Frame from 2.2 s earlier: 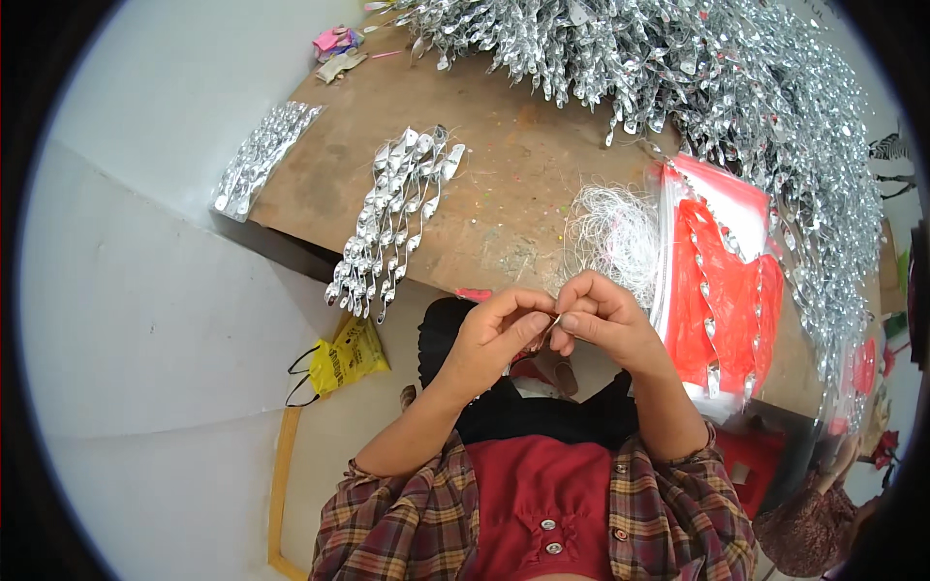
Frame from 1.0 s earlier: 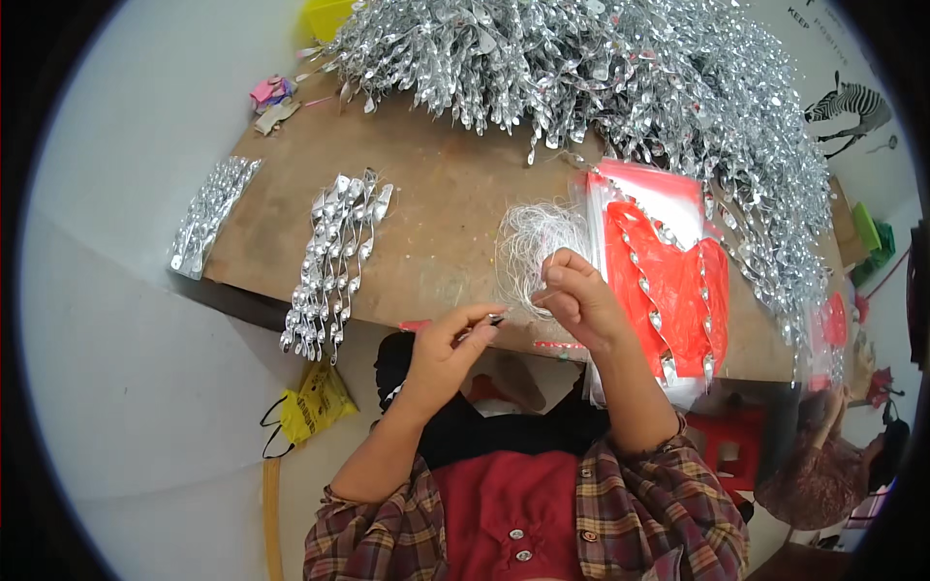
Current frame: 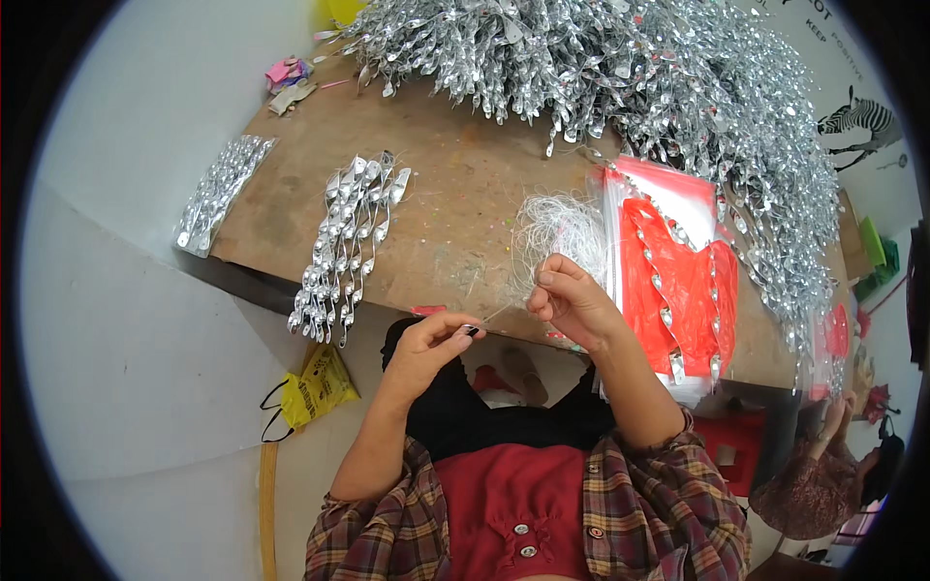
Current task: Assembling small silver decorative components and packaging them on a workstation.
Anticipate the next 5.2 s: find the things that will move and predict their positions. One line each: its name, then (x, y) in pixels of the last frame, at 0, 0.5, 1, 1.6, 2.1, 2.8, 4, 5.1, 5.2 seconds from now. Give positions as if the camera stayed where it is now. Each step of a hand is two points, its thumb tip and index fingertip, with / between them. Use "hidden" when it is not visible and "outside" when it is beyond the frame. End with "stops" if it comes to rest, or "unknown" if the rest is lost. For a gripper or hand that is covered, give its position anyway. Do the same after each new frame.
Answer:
silver twisted spiral strip: (429, 353) (436, 369) (445, 361) (439, 356) (435, 356) (436, 365) (437, 362) (334, 246) (338, 245)
thin white string: (504, 308) (509, 313) (518, 315) (510, 311) (509, 310) (502, 316) (525, 304) hidden hidden
left hand: (469, 338)/(476, 325) (496, 335)/(500, 322) (499, 331)/(501, 326) (498, 323)/(503, 316) (494, 316)/(501, 313) (492, 318)/(498, 314) (505, 330)/(515, 320) (349, 235)/(343, 216) (351, 234)/(345, 214)
right hand: (544, 274)/(544, 275) (523, 298)/(526, 298) (536, 294)/(532, 282) (519, 309)/(518, 304) (518, 315)/(517, 311) (516, 319)/(513, 310) (546, 282)/(541, 284) (588, 221)/(582, 214) (588, 215)/(583, 207)

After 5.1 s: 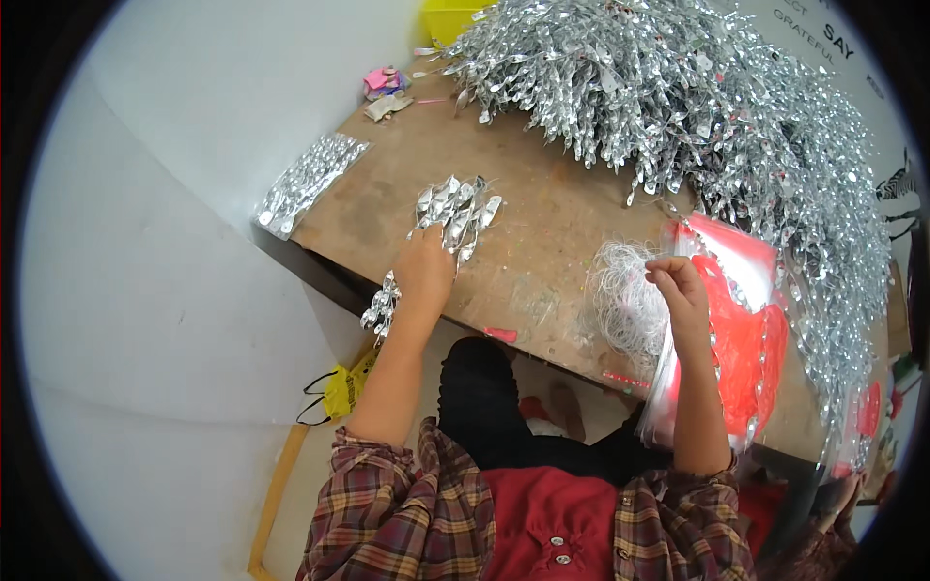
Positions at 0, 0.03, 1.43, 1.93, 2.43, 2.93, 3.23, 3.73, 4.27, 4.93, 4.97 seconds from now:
silver twisted spiral strip: hidden hidden (652, 152) (574, 251) (451, 298) (490, 335) (517, 340) (544, 346) stops
left hand: (440, 248)/(437, 228) (443, 246)/(440, 227) (522, 337)/(530, 323) (542, 273)/(547, 261) (433, 249)/(442, 237) (506, 316)/(509, 299) (539, 337)/(541, 310) (565, 346)/(569, 311) (565, 350)/(568, 311) stops
right hand: (661, 274)/(657, 266) (661, 268)/(658, 260) (656, 180)/(653, 176) (654, 344)/(652, 345) (588, 347)/(590, 340) (587, 308)/(586, 304) (609, 282)/(608, 280) (610, 319)/(610, 299) (600, 324)/(600, 300) (601, 325)/(600, 297) unknown

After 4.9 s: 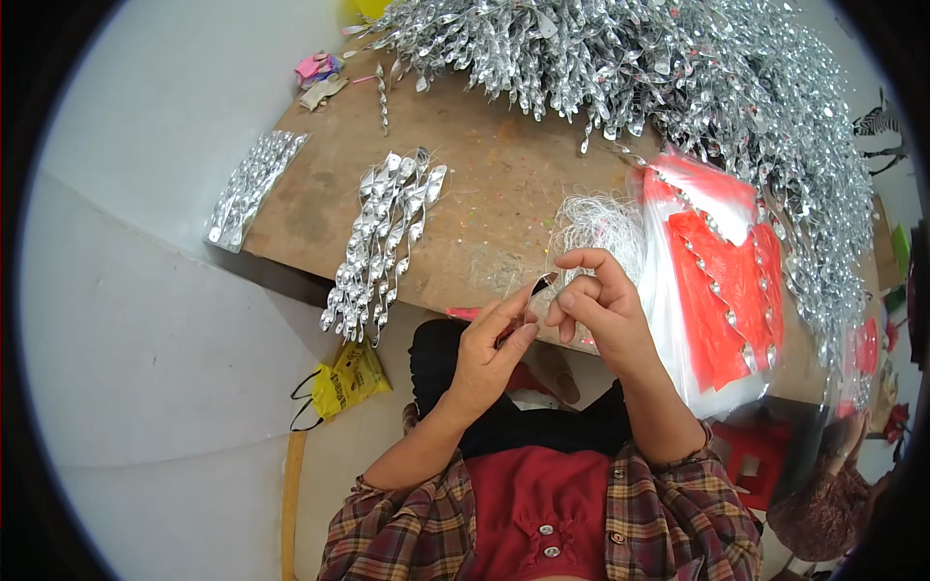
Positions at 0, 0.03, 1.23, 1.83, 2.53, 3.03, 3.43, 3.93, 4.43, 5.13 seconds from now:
silver twisted spiral strip: (507, 331) (507, 331) (506, 331) (453, 345) (466, 369) (468, 366) (464, 363) stops
thin white string: (557, 288) (556, 287) (542, 283) (558, 289) (542, 325) (537, 317) (535, 315) (534, 313) (531, 319) (531, 322)
left hand: (532, 330)/(528, 287) (532, 331)/(528, 288) (540, 298)/(540, 284) (505, 335)/(518, 303) (530, 344)/(537, 329) (525, 328)/(527, 326) (524, 328)/(528, 322) (520, 323)/(525, 317) stops

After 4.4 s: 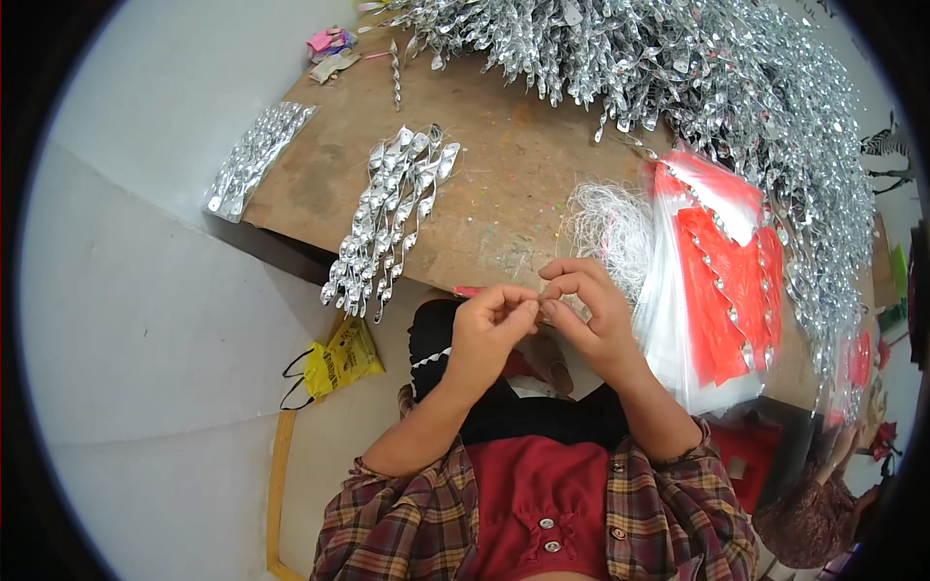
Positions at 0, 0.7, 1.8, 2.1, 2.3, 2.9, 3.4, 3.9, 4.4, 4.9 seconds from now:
silver twisted spiral strip: (469, 343) (466, 346) (468, 350) (466, 350) (469, 349) (472, 355) (473, 357) (452, 311) (386, 202) (390, 207)
thin white string: (542, 301) (542, 303) (547, 305) (544, 305) (545, 304) (563, 301) (572, 288) hidden hidden hidden
left hand: (531, 304)/(534, 302) (529, 304)/(534, 302) (531, 305)/(537, 304) (530, 301)/(535, 300) (536, 300)/(540, 299) (542, 312)/(547, 305) (550, 313)/(557, 301) (475, 298)/(472, 286) (411, 202)/(398, 182) (454, 294)/(453, 276)
right hand: (551, 309)/(553, 298) (549, 306)/(545, 295) (558, 302)/(558, 294) (553, 308)/(552, 298) (556, 306)/(557, 298) (570, 301)/(568, 287) (579, 274)/(578, 272) (625, 218)/(621, 210) (622, 154)/(618, 147) (595, 13)/(618, 11)

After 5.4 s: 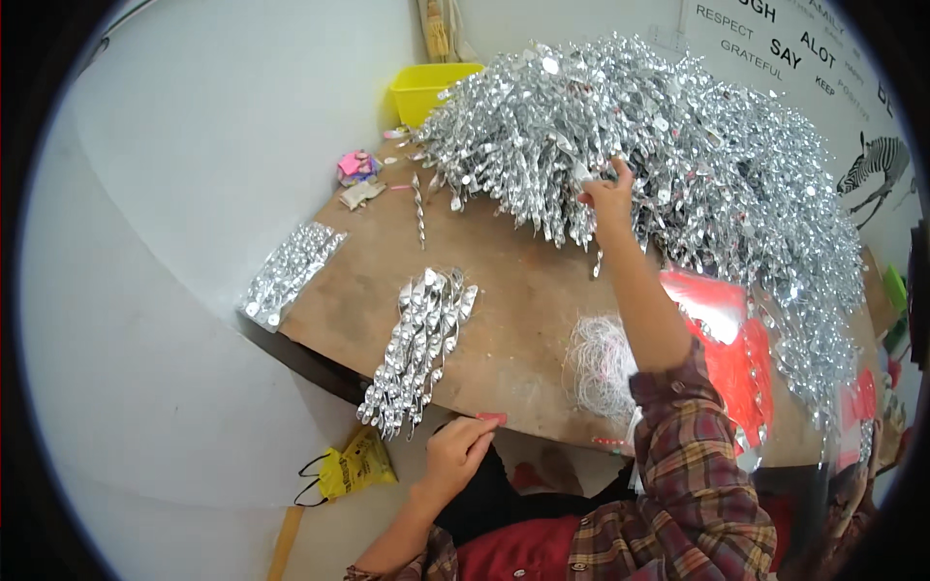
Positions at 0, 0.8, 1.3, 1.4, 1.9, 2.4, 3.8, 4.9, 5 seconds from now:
silver twisted spiral strip: (599, 177) (495, 428) (477, 439) (478, 438) (515, 431) (531, 423) (556, 423) (553, 436) (550, 438)
thin white string: hidden hidden hidden hidden (563, 403) (578, 410) (572, 401) (580, 414) (576, 416)
left hand: (491, 435)/(495, 422) (542, 418)/(549, 396) (515, 423)/(511, 403) (516, 425)/(513, 404) (557, 412)/(555, 406) (570, 414)/(566, 417) (569, 420)/(574, 402) (569, 435)/(574, 409) (563, 426)/(570, 406)
right hand: (586, 187)/(614, 164) (618, 407)/(614, 399) (574, 400)/(577, 396) (573, 401)/(576, 398) (578, 402)/(580, 401) (592, 406)/(593, 404) (590, 400)/(594, 401) (587, 416)/(587, 407) (583, 420)/(584, 412)

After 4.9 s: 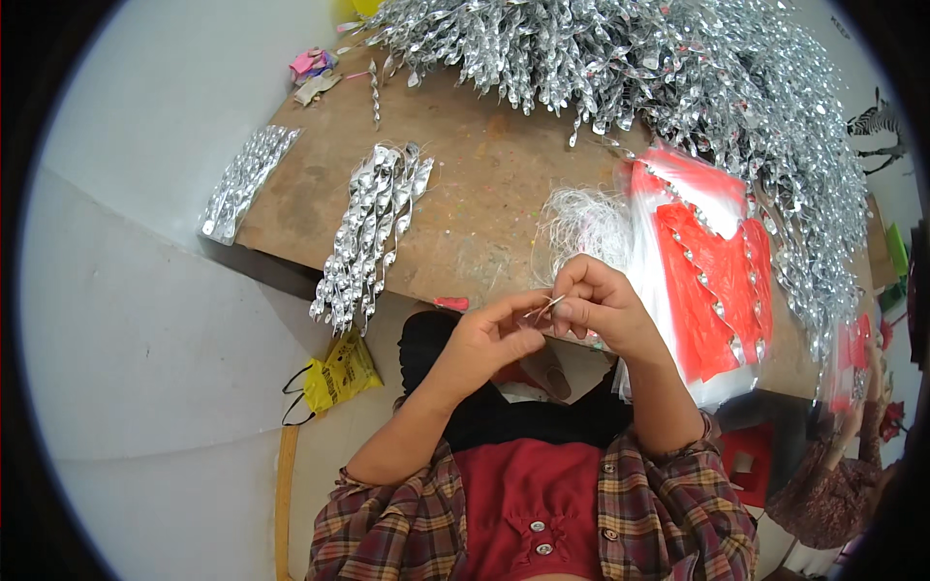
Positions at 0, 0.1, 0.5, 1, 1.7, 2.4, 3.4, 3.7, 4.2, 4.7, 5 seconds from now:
silver twisted spiral strip: (520, 328) (516, 331) (518, 333) (541, 349) (451, 328) (472, 346) (472, 332) (473, 327) stops
thin white string: (552, 302) (548, 304) (546, 305) (556, 300) (558, 274) (551, 320) (558, 306) (539, 302) stops
left hand: (540, 328)/(547, 296) (531, 317)/(541, 292) (530, 304)/(534, 300) (553, 314)/(551, 289) (503, 314)/(516, 287) (534, 339)/(544, 336) (537, 321)/(545, 317) (536, 309)/(538, 307) (529, 299)/(538, 291) (527, 302)/(531, 294) (530, 305)/(533, 301)
right hand: (562, 305)/(562, 294) (556, 310)/(558, 299) (552, 310)/(553, 301) (573, 283)/(568, 284) (615, 249)/(608, 249) (562, 302)/(560, 301) (583, 285)/(575, 271) (564, 306)/(556, 295) (552, 299)/(551, 290) (550, 303)/(548, 298) (557, 300)/(552, 292)

